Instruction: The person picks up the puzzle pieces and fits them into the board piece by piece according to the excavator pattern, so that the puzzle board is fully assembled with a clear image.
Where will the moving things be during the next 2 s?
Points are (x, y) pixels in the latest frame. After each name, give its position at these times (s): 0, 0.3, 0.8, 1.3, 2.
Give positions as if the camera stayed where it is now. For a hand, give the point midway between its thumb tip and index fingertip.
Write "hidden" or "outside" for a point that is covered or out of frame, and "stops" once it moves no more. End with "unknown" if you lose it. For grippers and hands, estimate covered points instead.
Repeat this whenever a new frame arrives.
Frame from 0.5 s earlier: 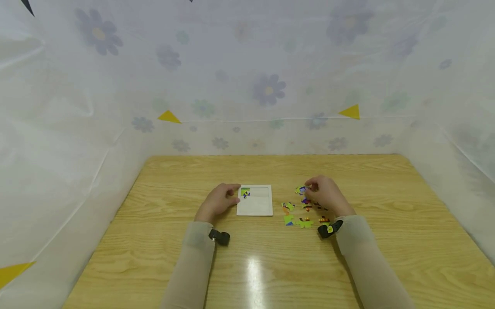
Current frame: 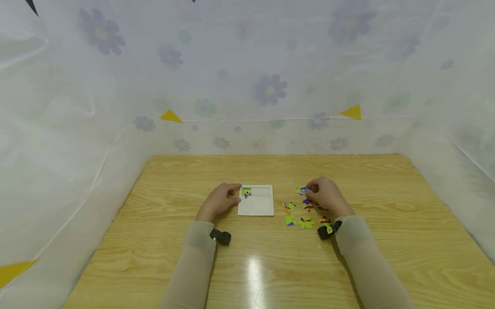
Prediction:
green and blue cab-window puzzle piece: (302, 191) (303, 191) (298, 190) (281, 194) (260, 193)
right hand: (308, 191) (308, 191) (303, 190) (285, 194) (266, 193)

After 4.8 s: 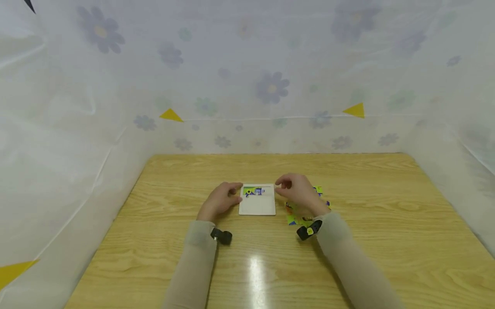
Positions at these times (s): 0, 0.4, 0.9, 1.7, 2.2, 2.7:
right hand: (277, 188) (298, 188) (318, 188) (325, 189) stops

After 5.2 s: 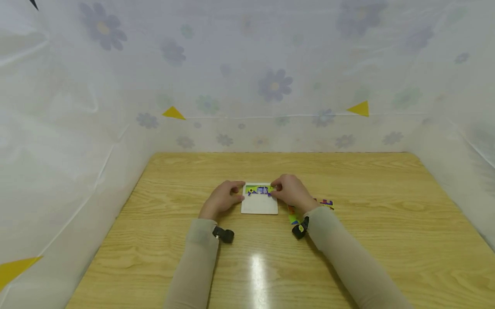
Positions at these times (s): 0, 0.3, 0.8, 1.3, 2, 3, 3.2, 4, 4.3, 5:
green and orange puzzle piece: (293, 205) (293, 205) (293, 205) (293, 205) (293, 205) (293, 206) (293, 206) (292, 204) (290, 203) (262, 200)
right hand: (272, 190) (271, 190) (270, 191) (271, 188) (289, 188) (299, 203) (299, 204) (298, 204) (295, 203) (268, 200)

